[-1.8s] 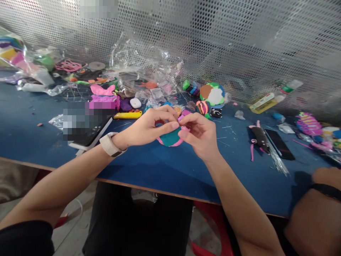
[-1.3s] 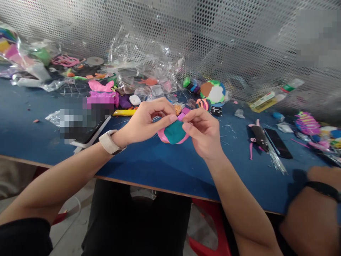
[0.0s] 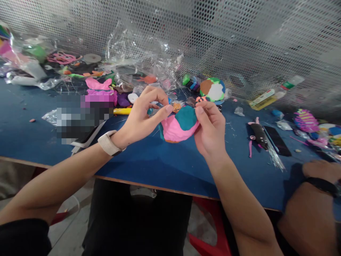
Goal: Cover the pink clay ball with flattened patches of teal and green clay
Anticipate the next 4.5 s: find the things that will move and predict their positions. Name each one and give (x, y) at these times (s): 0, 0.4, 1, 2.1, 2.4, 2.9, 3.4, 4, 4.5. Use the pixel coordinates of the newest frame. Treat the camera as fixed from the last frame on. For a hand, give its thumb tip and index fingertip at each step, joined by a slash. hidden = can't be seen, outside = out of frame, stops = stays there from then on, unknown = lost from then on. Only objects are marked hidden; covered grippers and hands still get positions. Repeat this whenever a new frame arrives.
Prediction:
left hand: (178, 107)/(171, 108) (180, 116)/(176, 113) (182, 120)/(170, 118) (180, 121)/(176, 121) (180, 122)/(176, 123) (181, 123)/(175, 127) (178, 121)/(174, 128) (180, 124)/(175, 129) (180, 127)/(178, 126)
right hand: (196, 107)/(195, 107) (195, 107)/(191, 109) (174, 133)/(181, 102) (178, 134)/(183, 103) (176, 129)/(182, 105) (173, 130)/(179, 109) (174, 135)/(178, 106) (174, 136)/(179, 103) (173, 133)/(178, 105)

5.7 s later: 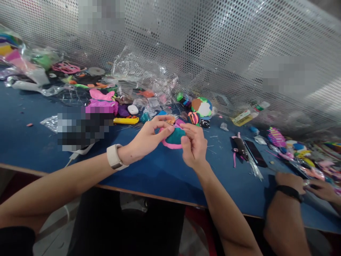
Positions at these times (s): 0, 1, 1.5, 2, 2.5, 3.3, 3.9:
pink clay ball with teal and brown patches: (173, 138) (170, 142) (170, 141) (169, 132) (183, 126) (179, 136) (179, 138)
left hand: (176, 127)/(171, 137) (177, 131)/(173, 141) (173, 129)/(168, 143) (163, 111)/(165, 112) (151, 121)/(154, 119) (143, 126)/(146, 124) (154, 120)/(157, 118)
right hand: (180, 137)/(178, 126) (178, 134)/(176, 136) (175, 134)/(174, 137) (177, 130)/(175, 124) (192, 122)/(194, 110) (195, 114)/(186, 119) (190, 117)/(187, 121)

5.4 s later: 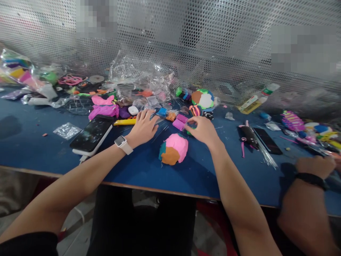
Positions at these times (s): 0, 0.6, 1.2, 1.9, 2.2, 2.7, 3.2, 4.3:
plastic packet of green clay: (189, 130) (191, 126) (167, 121) (166, 121) (168, 122) (172, 122) (173, 122) (168, 125)
left hand: (156, 125)/(159, 119) (159, 126)/(163, 121) (169, 127)/(169, 121) (164, 119)/(164, 114) (165, 120)/(164, 113) (168, 131)/(166, 131) (167, 133)/(164, 134) (166, 134)/(163, 139)
right hand: (184, 126)/(186, 123) (190, 130)/(185, 123) (173, 125)/(173, 115) (171, 125)/(173, 130) (171, 125)/(177, 131) (167, 126)/(172, 133) (166, 129)/(170, 136) (168, 133)/(175, 138)

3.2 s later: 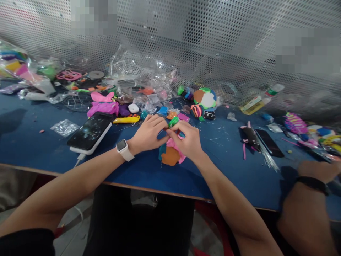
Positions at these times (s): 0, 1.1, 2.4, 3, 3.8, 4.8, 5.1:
plastic packet of green clay: (174, 122) (169, 125) (169, 129) (163, 123) (161, 130) (161, 123) (163, 127)
left hand: (168, 133)/(164, 134) (166, 134)/(163, 139) (171, 142)/(175, 118) (170, 127)/(168, 120) (171, 131)/(170, 129) (168, 126)/(168, 120) (169, 132)/(170, 120)
right hand: (166, 129)/(170, 136) (169, 133)/(176, 139) (178, 130)/(185, 137) (177, 133)/(171, 124) (166, 137)/(162, 130) (175, 125)/(177, 121) (172, 127)/(174, 126)

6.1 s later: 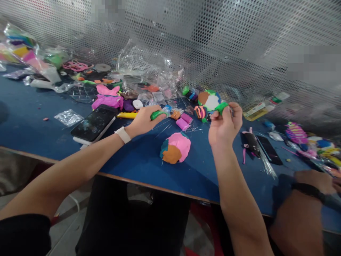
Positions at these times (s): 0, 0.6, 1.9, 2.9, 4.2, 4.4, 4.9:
plastic packet of green clay: (159, 114) (160, 120) hidden hidden (154, 119) stops
small piece of green clay: (221, 107) hidden hidden (176, 128) stops
left hand: (166, 115)/(158, 120) (157, 124)/(161, 115) (177, 139)/(188, 133) (176, 131)/(179, 124) (182, 131)/(177, 127) (182, 131)/(178, 128) (180, 126)/(179, 129)
right hand: (222, 106)/(223, 107) (191, 112)/(195, 122) (183, 139)/(179, 125) (178, 128)/(182, 120) (174, 128)/(171, 123) stops

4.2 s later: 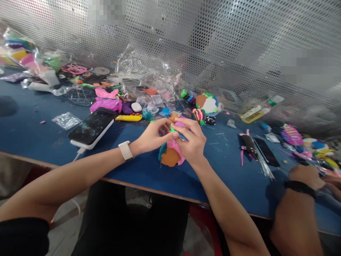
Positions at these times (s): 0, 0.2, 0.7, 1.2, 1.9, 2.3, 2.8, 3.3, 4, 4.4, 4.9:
left hand: (180, 134)/(175, 130) (180, 133)/(176, 131) (178, 129)/(177, 131) (181, 135)/(173, 137) (178, 126)/(167, 137) (175, 123)/(173, 131) (175, 127)/(172, 130) (175, 124)/(172, 128) (173, 125)/(174, 124) stops
right hand: (172, 131)/(169, 125) (172, 131)/(168, 125) (171, 130)/(169, 123) (169, 132)/(165, 128) (167, 133)/(170, 125) (174, 126)/(174, 124) (175, 127)/(174, 124) (177, 126)/(176, 119) (174, 127)/(177, 122) (176, 127)/(177, 123) (177, 127)/(179, 115)

